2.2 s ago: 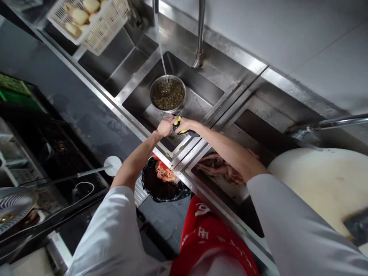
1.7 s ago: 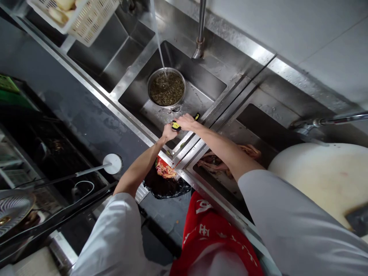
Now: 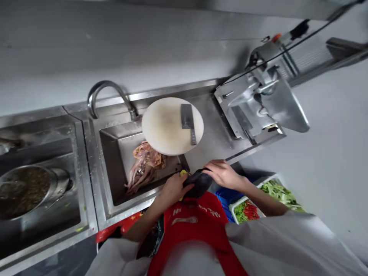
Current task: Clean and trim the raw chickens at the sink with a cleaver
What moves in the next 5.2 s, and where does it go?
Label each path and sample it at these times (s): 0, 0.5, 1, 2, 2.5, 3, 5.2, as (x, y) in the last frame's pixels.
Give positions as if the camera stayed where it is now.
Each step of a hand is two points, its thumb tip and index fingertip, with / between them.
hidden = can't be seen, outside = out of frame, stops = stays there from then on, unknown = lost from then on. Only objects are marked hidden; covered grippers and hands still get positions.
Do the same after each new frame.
yellow and dark grey cloth: (196, 182) (257, 137) (249, 138) (221, 151) (220, 150) hidden hidden
round white cutting board: (172, 126) (172, 126) (172, 126) (172, 126) (179, 126) (187, 126) (205, 137)
steel cleaver: (187, 120) (187, 120) (187, 120) (187, 120) (195, 118) (203, 115) (212, 134)
left hand: (194, 187)/(191, 181) (252, 140)/(253, 132) (231, 145)/(239, 135) (181, 163)/(180, 160) unknown
right hand: (204, 172)/(203, 175) (276, 133)/(271, 132) (275, 135)/(268, 137) (210, 151)/(207, 144) (201, 157)/(199, 148) unknown

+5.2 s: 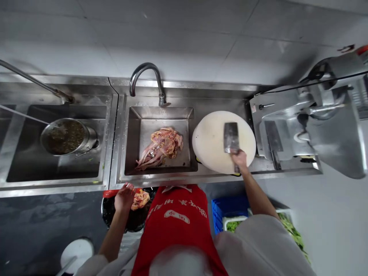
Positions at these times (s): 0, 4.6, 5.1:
steel cleaver: (232, 141) (203, 131) (203, 131)
raw chicken: (163, 146) (156, 140) (155, 139)
right hand: (229, 150)/(231, 153) (152, 135)/(153, 133) (143, 121)/(145, 120)

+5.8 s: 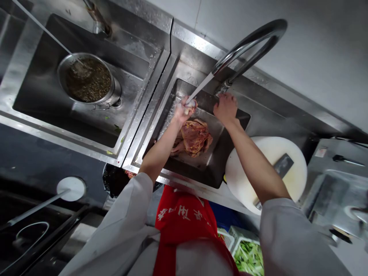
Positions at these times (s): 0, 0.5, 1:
steel cleaver: (281, 168) (281, 168) (291, 183)

